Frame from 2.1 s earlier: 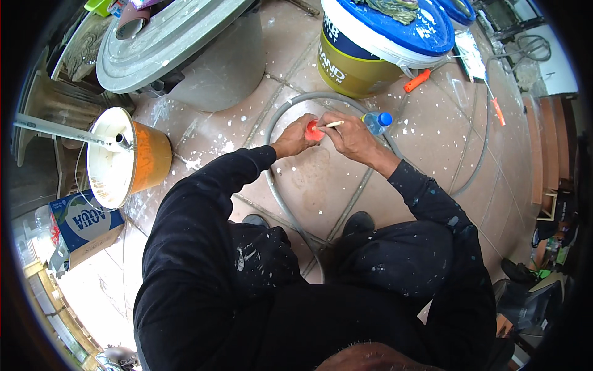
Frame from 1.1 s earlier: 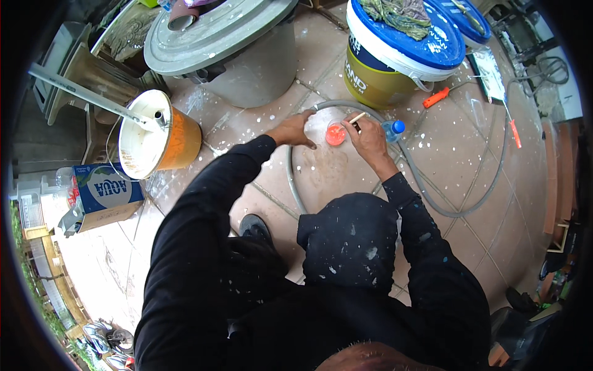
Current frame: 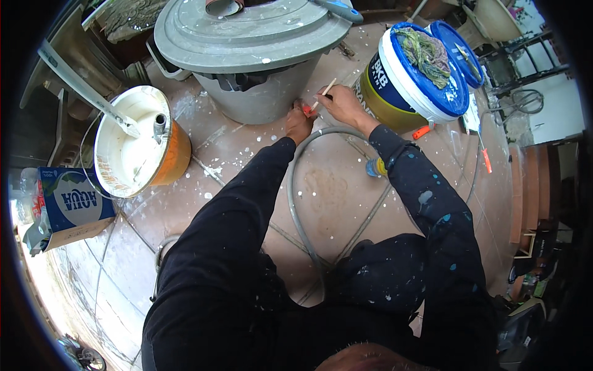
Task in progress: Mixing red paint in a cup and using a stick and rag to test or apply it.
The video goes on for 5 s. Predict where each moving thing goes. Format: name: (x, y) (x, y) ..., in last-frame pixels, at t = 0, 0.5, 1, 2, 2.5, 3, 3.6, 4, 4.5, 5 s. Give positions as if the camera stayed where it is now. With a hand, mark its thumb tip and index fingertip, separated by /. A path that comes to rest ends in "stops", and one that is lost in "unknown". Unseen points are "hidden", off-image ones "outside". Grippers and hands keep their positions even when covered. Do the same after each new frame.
thin wooden-handled paintbrush: (323, 94) (319, 90) (328, 90) (323, 116) (315, 122) (317, 125) (311, 131) (297, 152) (304, 150) (290, 141)
blue-handled putty knife: (336, 8) (336, 8) (336, 8) (336, 8) outside outside (395, 1) (377, 114) (356, 126) (341, 121)
left hand: (316, 115)/(301, 99) (296, 145)/(284, 142) (296, 155)/(282, 152) (322, 110)/(327, 118) (315, 113)/(318, 116) (318, 116)/(321, 121) (314, 120)/(316, 129) (301, 143)/(302, 156) (303, 152)/(301, 163) (288, 145)/(288, 155)
right hand: (318, 95)/(319, 96) (317, 89)/(320, 90) (327, 83)/(328, 86) (359, 90)/(354, 88) (322, 3)/outside outside (406, 14)/outside (380, 120)/(375, 112) (359, 128)/(354, 128) (342, 121)/(340, 119)

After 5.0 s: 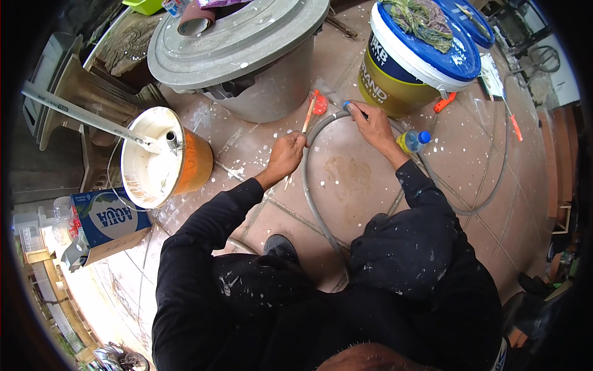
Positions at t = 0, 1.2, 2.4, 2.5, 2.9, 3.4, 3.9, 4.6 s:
thin wooden-handled paintbrush: (303, 133) (304, 138) (303, 134) (302, 129) (313, 131) (301, 118) (315, 138) (309, 129)
blue-handled putty knife: (347, 106) (346, 109) (352, 106) (352, 105) (353, 109) (355, 114) (353, 109) (364, 125)
left hand: (301, 137)/(304, 147) (304, 131)/(311, 146) (306, 137)/(305, 147) (304, 136)/(303, 145) (311, 141)/(307, 145) (303, 127)/(299, 131) (315, 135)/(322, 150) (306, 126)/(316, 139)
right hand: (350, 106)/(349, 103) (349, 110)/(347, 107) (354, 105)/(353, 105) (357, 104)/(352, 110) (359, 104)/(349, 111) (363, 110)/(351, 118) (357, 111)/(354, 110) (370, 127)/(362, 129)

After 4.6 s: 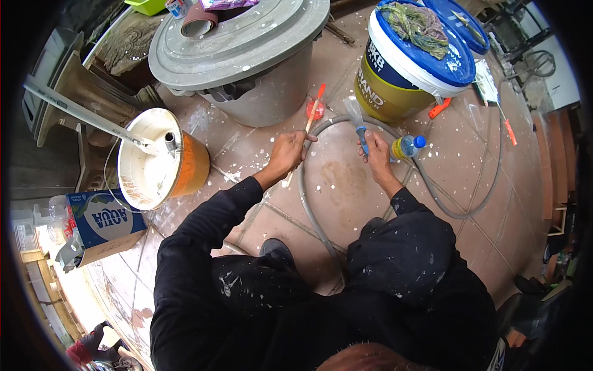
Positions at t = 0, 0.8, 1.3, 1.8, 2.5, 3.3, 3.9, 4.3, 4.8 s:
thin wooden-handled paintbrush: (306, 134) (303, 129) (307, 127) (365, 70) outside outside outside outside outside
stained green and purple rag: (414, 28) (414, 28) (414, 28) (404, 25) outside outside outside outside outside
left hand: (303, 131)/(313, 144) (304, 132)/(302, 139) (309, 124)/(308, 132) (356, 90)/(362, 92) outside outside outside outside/(365, 23) outside/(359, 25)
right hand: (366, 132)/(358, 134) (353, 138)/(361, 124) (351, 133)/(367, 111) (422, 26)/(432, 24) outside outside unknown

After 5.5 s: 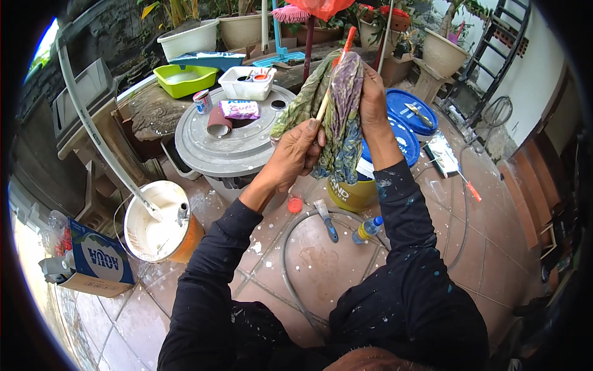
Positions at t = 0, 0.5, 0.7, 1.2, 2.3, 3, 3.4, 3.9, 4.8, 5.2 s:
thin wooden-handled paintbrush: (322, 111) (320, 114) (320, 116) (320, 116) (306, 119) (303, 120) (307, 127) (318, 139) (326, 164) (310, 174)
stained green and purple rag: (334, 114) (336, 118) (333, 116) (335, 118) (335, 120) (348, 111) (381, 136) (370, 144) stops
left hand: (313, 121)/(321, 142) (307, 120)/(312, 146) (308, 121)/(309, 147) (311, 116)/(321, 140) (296, 114)/(302, 140) (293, 113)/(308, 133) (300, 115)/(314, 136) (309, 120)/(327, 122) (298, 221)/(290, 220) (297, 221)/(283, 208)
right hand: (353, 63)/(337, 57) (351, 67)/(337, 62) (351, 67)/(337, 65) (349, 70)/(334, 61) (352, 67)/(339, 64) (376, 58)/(367, 57) (393, 113)/(392, 106) (348, 130)/(324, 109) (324, 162)/(327, 157) (308, 173)/(311, 168)

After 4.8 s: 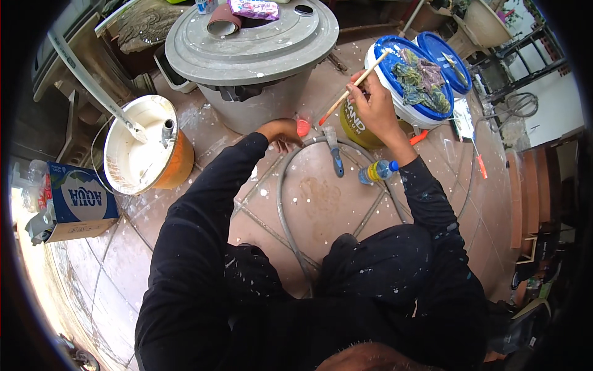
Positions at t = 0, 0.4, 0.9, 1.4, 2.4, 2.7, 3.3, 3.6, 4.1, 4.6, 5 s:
small clear cup of red paint: (303, 127) (300, 127) (301, 127) (305, 129) (344, 118) (341, 115) (345, 114) (346, 116) stops
thin wooden-handled paintbrush: (353, 88) (328, 95) (316, 106) (318, 107) (384, 89) (379, 89) (384, 89) stops
left hand: (303, 147)/(293, 145) (300, 147)/(287, 130) (311, 140)/(293, 118) (313, 135)/(301, 121) (355, 132)/(344, 110) (352, 129)/(342, 105) (358, 129)/(345, 107) (361, 132)/(347, 108) (358, 132)/(346, 110) stops
right hand: (351, 85)/(355, 79) (326, 94)/(330, 89) (314, 108)/(315, 105) (316, 109)/(317, 106) (378, 92)/(381, 85) (371, 91)/(376, 84) (376, 90)/(380, 86) (377, 89)/(382, 85) (380, 89)/(382, 85) (377, 91)/(381, 86) (371, 97)/(377, 90)

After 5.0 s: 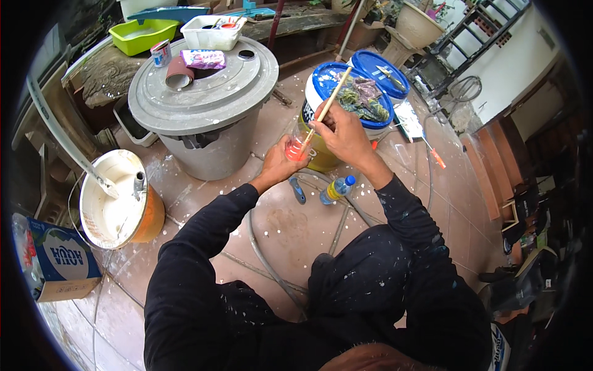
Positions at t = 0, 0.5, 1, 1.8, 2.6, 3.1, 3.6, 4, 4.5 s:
thin wooden-handled paintbrush: (324, 111) (317, 114) (315, 115) (315, 113) (313, 116) (313, 115) (318, 114) stops

